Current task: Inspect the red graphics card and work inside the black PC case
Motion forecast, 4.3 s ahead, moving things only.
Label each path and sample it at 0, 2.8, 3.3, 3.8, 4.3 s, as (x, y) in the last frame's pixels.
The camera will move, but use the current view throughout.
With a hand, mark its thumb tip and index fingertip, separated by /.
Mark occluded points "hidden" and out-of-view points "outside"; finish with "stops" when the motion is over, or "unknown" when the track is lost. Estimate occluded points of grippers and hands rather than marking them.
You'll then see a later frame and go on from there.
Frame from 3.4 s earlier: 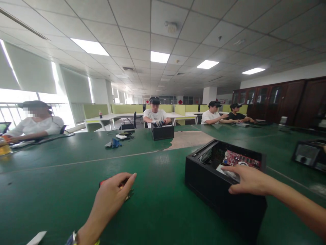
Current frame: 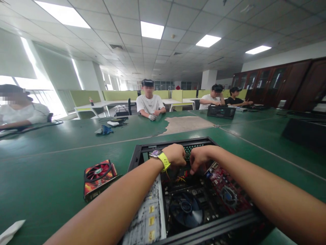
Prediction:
black PC case with silver drive bay: (190, 196) (188, 196) (188, 196) (192, 187) (171, 163)
right hand: (191, 177)/(192, 172) (198, 192)/(198, 185) (194, 171)/(192, 170) unknown

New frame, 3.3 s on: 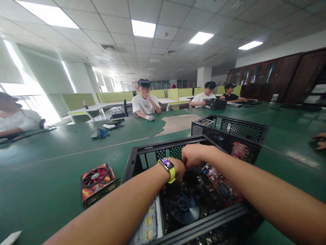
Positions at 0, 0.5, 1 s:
black PC case with silver drive bay: (186, 195) (187, 187) (168, 164)
left hand: (181, 189)/(183, 180) (128, 223)/(144, 213) unknown

